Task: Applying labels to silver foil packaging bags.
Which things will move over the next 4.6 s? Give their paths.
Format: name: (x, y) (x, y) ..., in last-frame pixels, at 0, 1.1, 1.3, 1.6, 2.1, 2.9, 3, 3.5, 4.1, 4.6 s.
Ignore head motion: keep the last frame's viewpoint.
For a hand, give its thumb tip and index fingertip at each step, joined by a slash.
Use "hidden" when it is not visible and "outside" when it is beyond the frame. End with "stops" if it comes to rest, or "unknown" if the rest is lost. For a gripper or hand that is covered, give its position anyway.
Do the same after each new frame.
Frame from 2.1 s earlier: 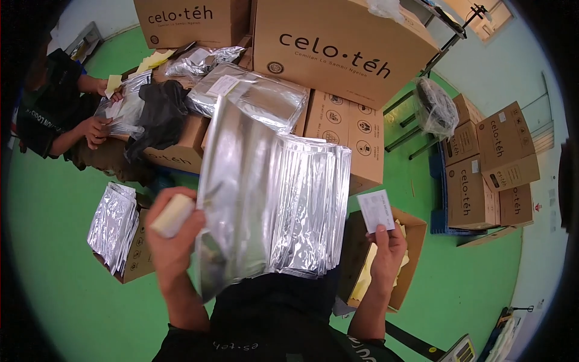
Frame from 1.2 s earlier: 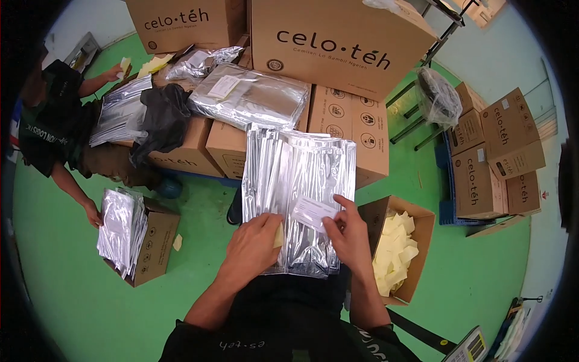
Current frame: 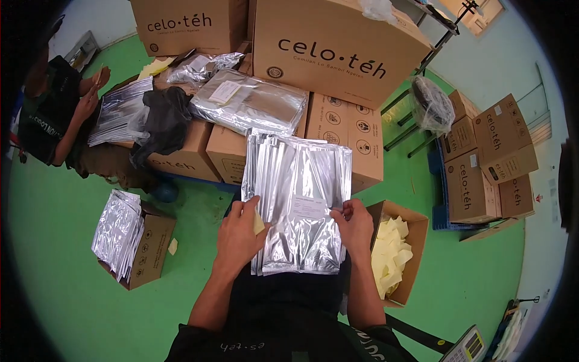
stack of yellow-backed labels: (258, 224) (123, 269) (132, 270) (137, 265) (220, 228) (245, 220) stops
silver foil bag: (303, 208) (107, 240) (120, 238) (115, 234) stops
silver foil bag: hidden hidden (284, 208) (332, 209) (317, 203) (317, 203) (317, 203) hidden hidden hidden
left hand: (265, 227)/(256, 199) (109, 266)/(109, 260) (123, 262)/(126, 258) (129, 257)/(132, 256) (234, 228)/(231, 214) (262, 221)/(257, 211) stops
right hand: (336, 214)/(347, 207) (261, 243)/(280, 214) (285, 236)/(289, 222) (348, 232)/(341, 236) (279, 231)/(285, 212) (276, 230)/(284, 230) (278, 229)/(284, 231) (343, 219)/(341, 202) (268, 233)/(284, 220) (325, 226)/(333, 206)

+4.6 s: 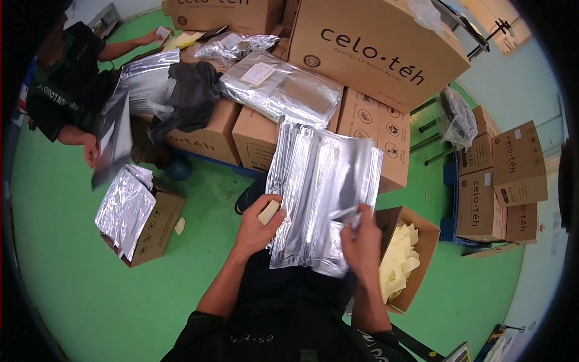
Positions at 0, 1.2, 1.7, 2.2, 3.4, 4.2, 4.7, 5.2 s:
stack of yellow-backed labels: (269, 213) (272, 219) (274, 222) (274, 219) (303, 263) (325, 214) (330, 216) (328, 219)
silver foil bag: hidden hidden (340, 199) (405, 204) (349, 197) stops
left hand: (287, 212)/(283, 201) (286, 222)/(288, 201) (289, 227)/(292, 204) (292, 225)/(289, 203) (317, 240)/(326, 229) (341, 225)/(340, 214) (339, 232)/(341, 217) (338, 233)/(340, 217)
right hand: (349, 226)/(360, 207) (361, 215)/(365, 206) (347, 222)/(343, 213) (411, 252)/(409, 242) (303, 276)/(301, 233) (347, 229)/(350, 223) (342, 232)/(345, 228) (340, 234)/(343, 225)

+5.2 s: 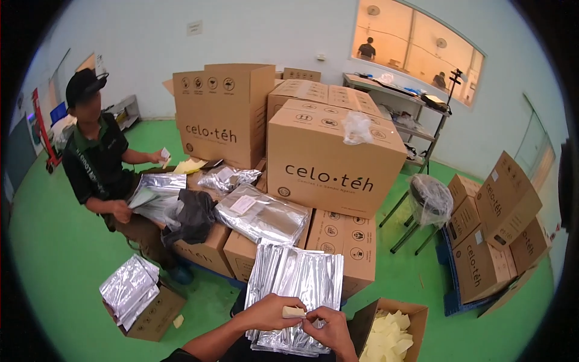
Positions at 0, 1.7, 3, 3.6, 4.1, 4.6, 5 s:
stack of yellow-backed labels: (293, 312) (287, 307) (267, 306) (287, 305) (283, 295) (256, 285) (162, 292)
silver foil bag: (309, 290) (309, 290) (309, 290) (309, 290) (301, 300) (291, 297) (206, 276)
white printed label: hidden (307, 297) (305, 299) (308, 298) (305, 298) (302, 299) (205, 285)
left hand: (302, 323)/(305, 311) (303, 310)/(302, 297) (291, 317)/(298, 306) (280, 310)/(285, 288) (285, 299)/(276, 279) (274, 291)/(267, 275) (171, 289)/(172, 282)
right hand: (305, 323)/(309, 317) (316, 310)/(318, 309) (314, 302)/(323, 300) (342, 303)/(349, 300) (331, 305)/(342, 294) (332, 301)/(337, 298) (335, 298)/(335, 292)

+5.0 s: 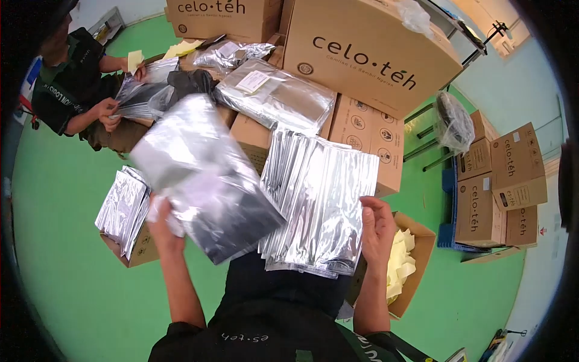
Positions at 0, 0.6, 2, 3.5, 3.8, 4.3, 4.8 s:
stack of yellow-backed labels: (156, 210) (133, 243) (306, 233) (313, 241) (315, 238) (313, 230) (314, 224)
silver foil bag: (206, 179) (112, 219) hidden hidden hidden hidden hidden
left hand: (165, 203)/(165, 193) (134, 235)/(137, 232) (323, 239)/(324, 229) (321, 246)/(323, 232) (322, 245)/(323, 230) (324, 239)/(322, 223) (333, 230)/(331, 213)
right hand: (365, 209)/(364, 201) (362, 220)/(365, 210) (333, 245)/(335, 239) (327, 245)/(332, 240) (325, 241)/(331, 238) (334, 230)/(339, 228) (335, 227)/(336, 227)

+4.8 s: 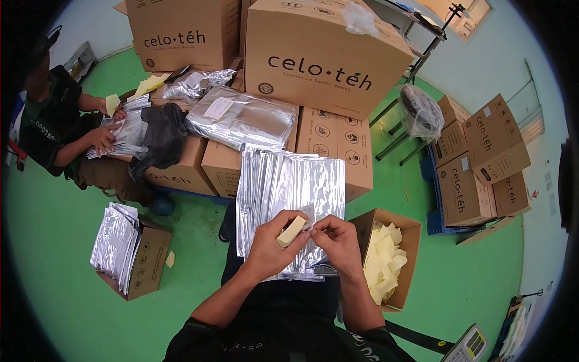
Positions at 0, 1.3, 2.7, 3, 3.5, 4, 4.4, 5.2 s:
stack of yellow-backed labels: (290, 232) (286, 234) (260, 214) (260, 219) (220, 216) (130, 271) (182, 234) (297, 238)
silver foil bag: (313, 206) (313, 206) (304, 216) (306, 215) (277, 206) (116, 246) (109, 247) (109, 247)
white printed label: (306, 218) (311, 213) (312, 210) (318, 207) (287, 211) hidden hidden hidden
left hand: (309, 235)/(305, 219) (305, 241)/(303, 225) (274, 218)/(272, 202) (270, 221)/(268, 205) (243, 214)/(236, 194) (118, 262)/(120, 258) (173, 227)/(179, 221) (310, 244)/(310, 231)
right hand: (313, 232)/(314, 232) (321, 215)/(319, 216) (349, 207)/(350, 206) (358, 207)/(359, 206) (343, 201)/(341, 197) (363, 208)/(357, 207) (356, 216)/(355, 213) (318, 240)/(323, 237)

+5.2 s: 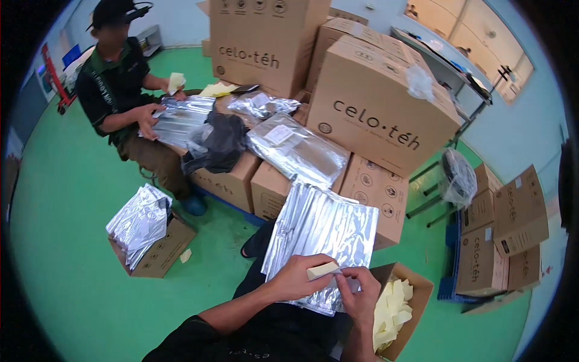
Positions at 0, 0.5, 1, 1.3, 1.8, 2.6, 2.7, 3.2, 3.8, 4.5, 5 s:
stack of yellow-backed labels: (322, 270) (321, 273) (320, 258) (311, 257) (308, 251) (319, 250) (317, 250) (270, 227) (328, 282) (289, 261) (293, 240)
white printed label: hidden hidden hidden hidden hidden hidden hidden (309, 230) (332, 257) (338, 255) (348, 255)
left hand: (333, 278)/(335, 266) (331, 279)/(334, 265) (328, 267)/(334, 253) (322, 265)/(326, 250) (316, 257)/(320, 246) (330, 257)/(330, 242) (330, 257)/(330, 244) (294, 239)/(291, 225) (334, 284)/(338, 269) (318, 272)/(330, 260) (312, 249)/(304, 226)
right hand: (340, 276)/(346, 274) (335, 283)/(337, 276) (333, 266)/(338, 262) (325, 264)/(332, 260) (318, 258)/(324, 256) (333, 254)/(334, 250) (332, 256)/(333, 253) (418, 286)/(419, 287) (343, 273)/(340, 270) (352, 262)/(369, 258) (378, 264)/(381, 262)

